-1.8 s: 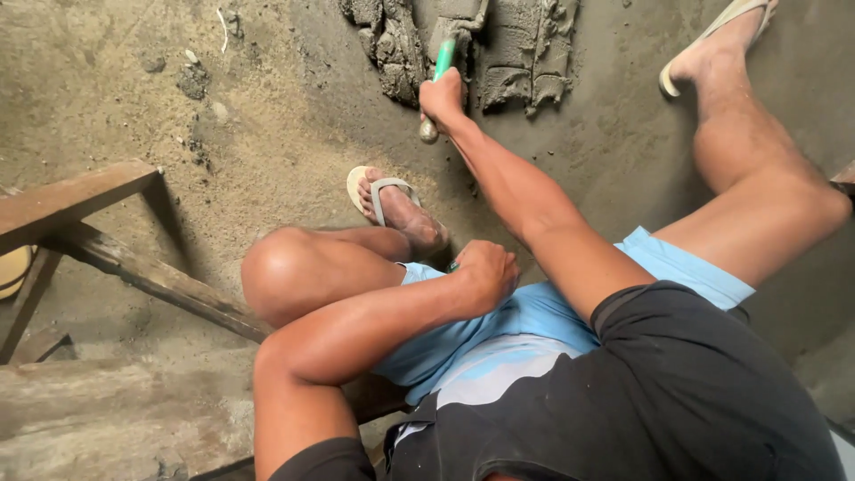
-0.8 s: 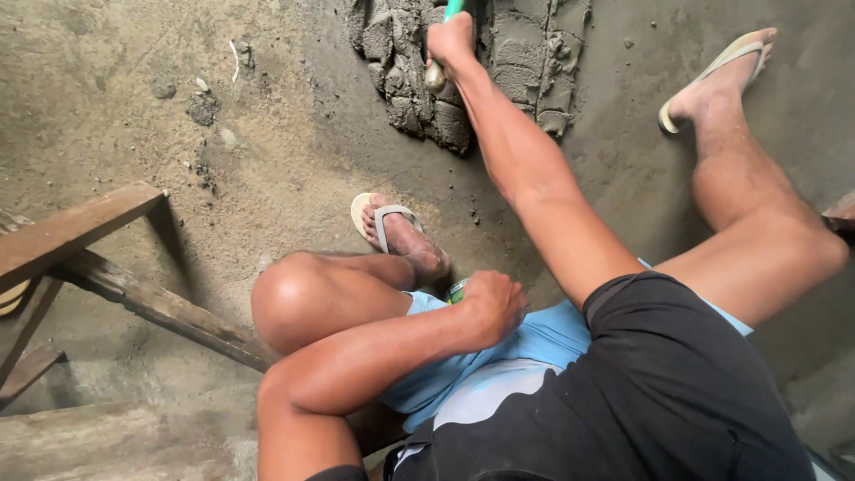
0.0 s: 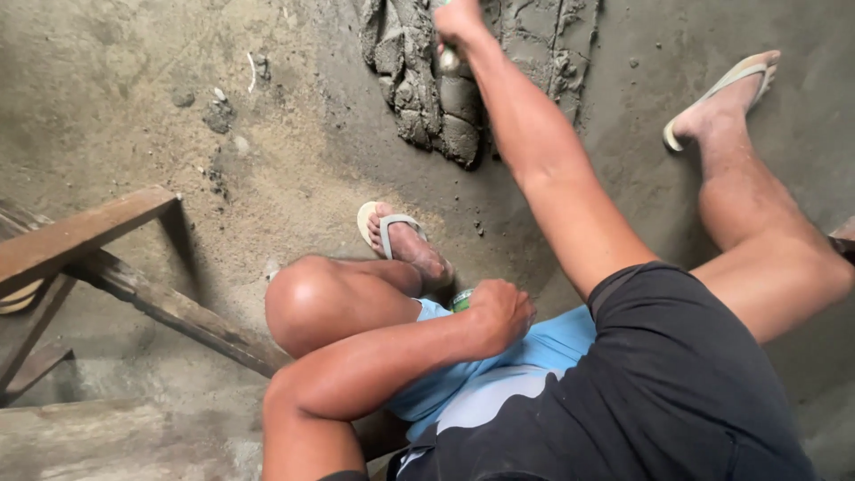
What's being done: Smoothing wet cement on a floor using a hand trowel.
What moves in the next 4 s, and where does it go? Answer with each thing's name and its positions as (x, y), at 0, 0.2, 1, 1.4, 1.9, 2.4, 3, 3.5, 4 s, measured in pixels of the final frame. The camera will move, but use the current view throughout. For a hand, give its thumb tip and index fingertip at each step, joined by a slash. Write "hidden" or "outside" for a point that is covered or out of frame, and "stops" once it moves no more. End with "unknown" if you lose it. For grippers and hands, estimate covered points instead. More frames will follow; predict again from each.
green-handled hand trowel: (445, 11) (449, 31) (463, 177) (444, 105) (515, 223) (429, 90) (486, 197) (377, 77) (427, 113)
left hand: (523, 314)/(511, 319) (524, 302)/(512, 309) (533, 324)/(519, 317) (541, 319)/(533, 313) (546, 323)/(539, 311) (557, 306)/(545, 292) (552, 312)/(543, 312) (517, 290)/(517, 291) (547, 296)/(527, 299)
right hand: (445, 31)/(443, 24) (454, 77)/(461, 61) (449, 202)/(460, 224) (460, 131)/(461, 122) (525, 248)/(530, 244) (424, 118)/(442, 127) (479, 214)/(486, 233) (360, 98)/(377, 103) (439, 128)/(429, 154)

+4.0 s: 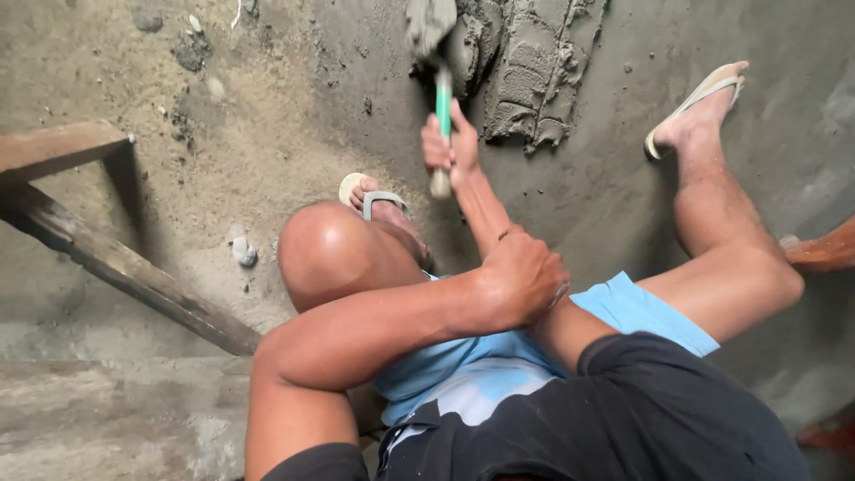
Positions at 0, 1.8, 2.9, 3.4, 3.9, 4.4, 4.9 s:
green-handled hand trowel: (444, 83) (472, 204) (523, 110) (460, 128) outside outside (530, 110)
left hand: (560, 284)/(535, 286) (527, 266)/(520, 269) (554, 248)/(547, 240) (565, 245)/(559, 239) (580, 259)/(589, 241) (560, 232)/(566, 211) (584, 261)/(583, 240)
right hand: (453, 101)/(440, 127) (451, 238)/(460, 233) (501, 169)/(515, 151) (455, 178)/(469, 176) (562, 4)/(578, 14) outside (552, 142)/(566, 132)

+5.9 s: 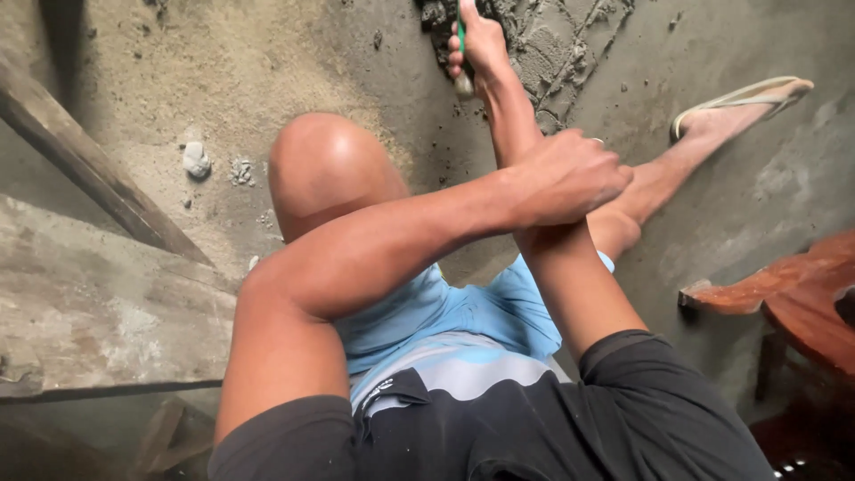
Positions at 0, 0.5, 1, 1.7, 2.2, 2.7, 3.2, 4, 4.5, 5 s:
green-handled hand trowel: (462, 24) (533, 81) (460, 72) (459, 24) outside outside (437, 6) (565, 7) (392, 62) (566, 39)
left hand: (604, 181)/(597, 188) (541, 188)/(544, 195) (543, 181)/(546, 184) (601, 219)/(595, 219) (582, 177)/(574, 171) (597, 134)/(588, 134) (615, 170)/(607, 174) (619, 142)/(605, 148) (620, 152)/(601, 156) (600, 151)/(605, 159)
right hand: outside/(454, 31) (509, 102)/(496, 121) (455, 94)/(441, 115) (449, 55)/(448, 78) outside/(367, 10) outside (414, 38)/(420, 59) (562, 26)/(544, 40) (382, 90)/(382, 109) (575, 82)/(557, 83)

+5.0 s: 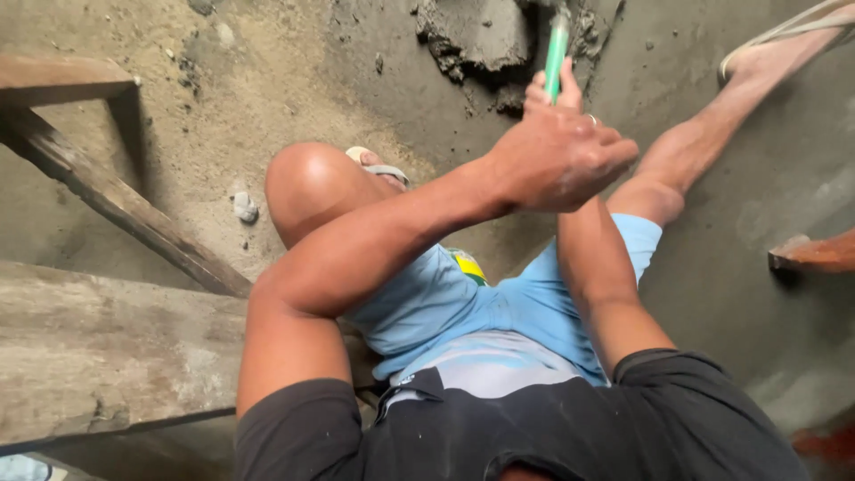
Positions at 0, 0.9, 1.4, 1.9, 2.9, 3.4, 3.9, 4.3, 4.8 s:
green-handled hand trowel: (558, 35) (496, 86) (653, 37) (625, 77) (582, 138) (620, 37) (637, 5) outside (549, 25)
left hand: (592, 154)/(598, 162) (563, 200)/(562, 199) (558, 213)/(557, 219) (551, 219)/(552, 213) (585, 224)/(588, 230) (594, 216)/(592, 227) (588, 215)/(588, 216) (577, 235)/(588, 241) (590, 241)/(594, 244)
right hand: (577, 74)/(558, 79) (508, 103)/(489, 130) (638, 34)/(639, 46) (590, 37)/(599, 65) (581, 145)/(612, 148) (610, 43)/(646, 47) outside outside (555, 24)/(552, 68)

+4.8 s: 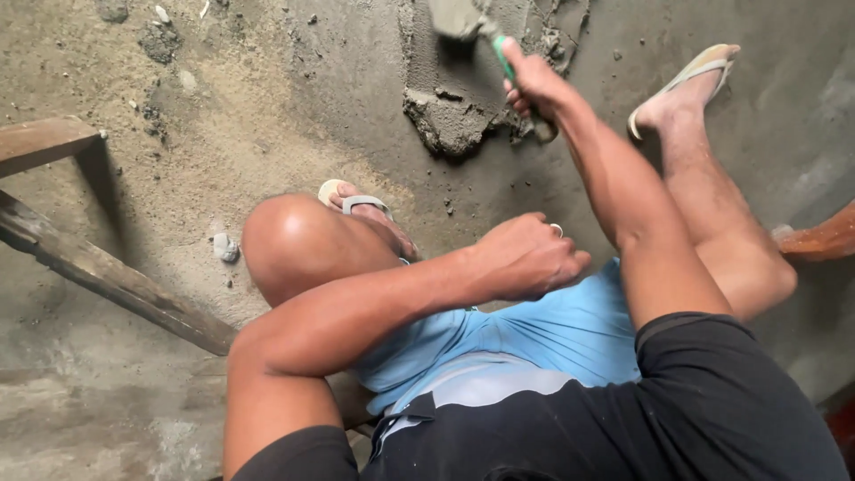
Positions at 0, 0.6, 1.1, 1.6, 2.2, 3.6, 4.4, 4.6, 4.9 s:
green-handled hand trowel: (500, 44) (557, 40) (494, 165) (518, 122) (549, 147) outside (391, 2) (376, 16) outside
left hand: (554, 263)/(557, 267) (560, 271)/(558, 277) (596, 284)/(582, 288) (560, 286)/(560, 292) (551, 291)/(550, 298) (571, 187)/(537, 178) (573, 189)/(540, 180) (575, 191)/(543, 180) (569, 181)/(536, 173)
right hand: (506, 42)/(507, 86) (566, 42)/(549, 79) (501, 164)/(502, 205) (529, 121)/(508, 156) (544, 152)/(537, 177) (434, 2)/(417, 25) (397, 10)/(385, 39) (381, 21)/(373, 52) outside

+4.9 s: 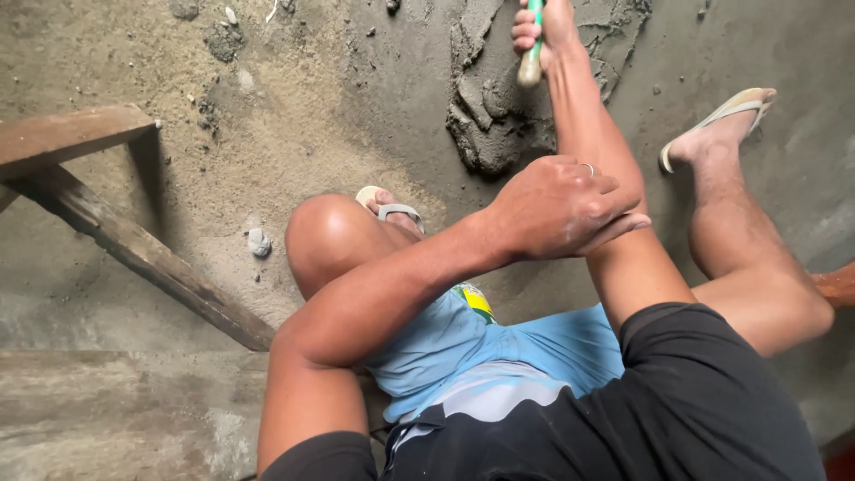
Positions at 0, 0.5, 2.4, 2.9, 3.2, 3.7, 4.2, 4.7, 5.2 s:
green-handled hand trowel: (536, 11) (456, 91) (577, 201) (573, 205) (590, 221) (545, 197) (590, 174) (608, 131) (589, 116)
left hand: (648, 218)/(610, 206) (636, 246)/(603, 228) (386, 281)/(391, 288) unknown
right hand: outside/(525, 2) (461, 96)/(449, 122) (575, 205)/(584, 207) (578, 220)/(583, 211) (590, 234)/(599, 234) (551, 211)/(559, 213) (573, 118)/(579, 113) (612, 136)/(587, 158) (593, 120)/(582, 140)

